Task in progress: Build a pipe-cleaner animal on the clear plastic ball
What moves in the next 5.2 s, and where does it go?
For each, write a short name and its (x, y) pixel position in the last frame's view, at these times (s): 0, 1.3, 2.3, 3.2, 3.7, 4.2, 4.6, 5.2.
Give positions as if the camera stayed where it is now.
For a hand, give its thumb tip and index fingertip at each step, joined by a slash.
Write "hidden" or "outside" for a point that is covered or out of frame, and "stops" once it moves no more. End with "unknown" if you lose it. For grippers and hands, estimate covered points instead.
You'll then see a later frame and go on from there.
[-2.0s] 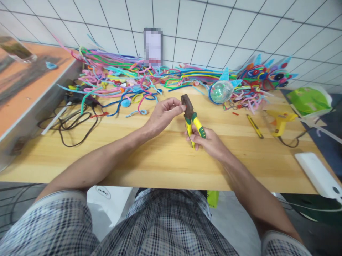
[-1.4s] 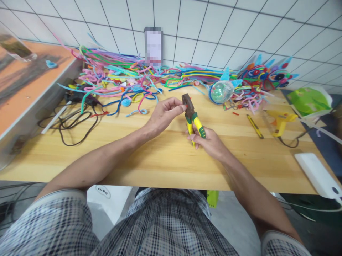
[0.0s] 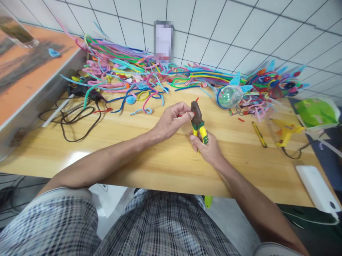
yellow and green pliers: (199, 124) (237, 139) stops
red pipe cleaner: (193, 112) (174, 122) (188, 126) (187, 115) (186, 114) (185, 118) (186, 117) (192, 117)
red pipe cleaner offcut: hidden (199, 107) hidden (212, 109) stops
left hand: (195, 115)/(189, 118) (187, 109)/(185, 111) (195, 115)/(185, 119) (190, 106)/(183, 113) (184, 102)/(178, 107) (186, 100)/(180, 110) (186, 97)/(180, 110) (190, 106)/(182, 114)
right hand: (188, 136)/(189, 135) (242, 134)/(242, 136) (192, 115)/(189, 114) (187, 121)/(186, 123) (193, 118)/(191, 121) (192, 119)/(188, 121) (192, 116)/(193, 116) (203, 106)/(204, 107)

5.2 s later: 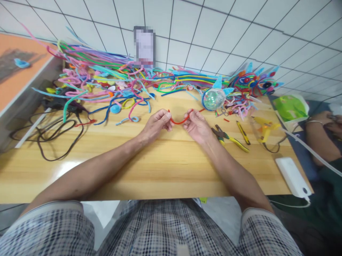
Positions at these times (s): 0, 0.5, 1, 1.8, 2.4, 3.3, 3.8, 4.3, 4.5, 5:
red pipe cleaner: (178, 123) (179, 128) (176, 128) (179, 133) (179, 135) (179, 134) (181, 133) (181, 132) (182, 131) (182, 134)
yellow hot glue gun: (267, 127) (267, 127) (267, 127) (267, 127) (267, 127) (267, 127) (267, 127) (262, 119) (260, 115) (202, 124)
left hand: (174, 114)/(169, 120) (177, 118)/(171, 123) (176, 119)/(173, 118) (181, 126)/(176, 125) (182, 127)/(177, 127) (179, 122)/(173, 123) (179, 127)/(174, 123) (179, 125)/(174, 123) (178, 124)/(174, 122) (182, 125)/(177, 126)
right hand: (187, 112)/(189, 112) (183, 117)/(184, 117) (177, 118)/(181, 118) (182, 125)/(179, 124) (182, 126)/(178, 126) (185, 121)/(185, 120) (259, 135)/(271, 134) unknown

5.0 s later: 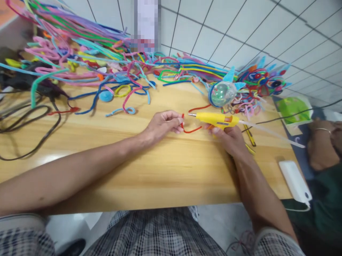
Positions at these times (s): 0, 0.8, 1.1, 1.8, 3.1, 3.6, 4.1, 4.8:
yellow hot glue gun: (216, 120) (214, 122) (215, 122) (214, 123) (215, 125) (313, 126) (280, 131) (279, 134)
right hand: (211, 128)/(206, 129) (209, 130)/(205, 130) (209, 130)/(205, 130) (208, 130)/(205, 129) (209, 132)/(205, 130) (299, 119)/(293, 123) (272, 133)/(273, 137) (199, 122)/(204, 121)

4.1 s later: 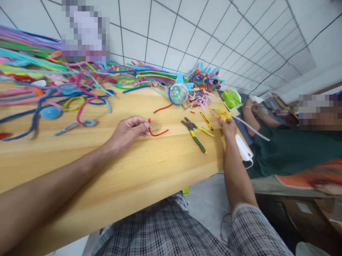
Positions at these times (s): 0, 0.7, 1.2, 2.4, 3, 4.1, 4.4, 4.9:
red pipe cleaner: (155, 135) (156, 128) (155, 131) (156, 134) stops
right hand: (221, 118)/(223, 121) (162, 120)/(167, 119) (155, 120)/(158, 120) (163, 123)/(165, 122) (162, 125)/(167, 123) (159, 128)/(157, 123) (160, 128)/(153, 126) (160, 128)/(152, 126)

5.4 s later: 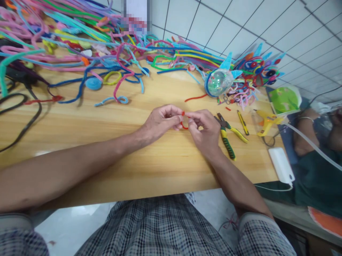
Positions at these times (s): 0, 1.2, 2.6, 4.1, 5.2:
red pipe cleaner: (184, 128) (183, 126) (185, 125) (187, 118) (193, 118)
left hand: (188, 119)/(182, 116) (188, 115)/(182, 119) (184, 120)/(181, 120) (184, 112)/(178, 116) (190, 115)/(180, 119)
right hand: (191, 120)/(183, 117) (193, 121)/(183, 118) (193, 118)/(186, 115) (190, 115)/(192, 110) (187, 121)/(191, 112)

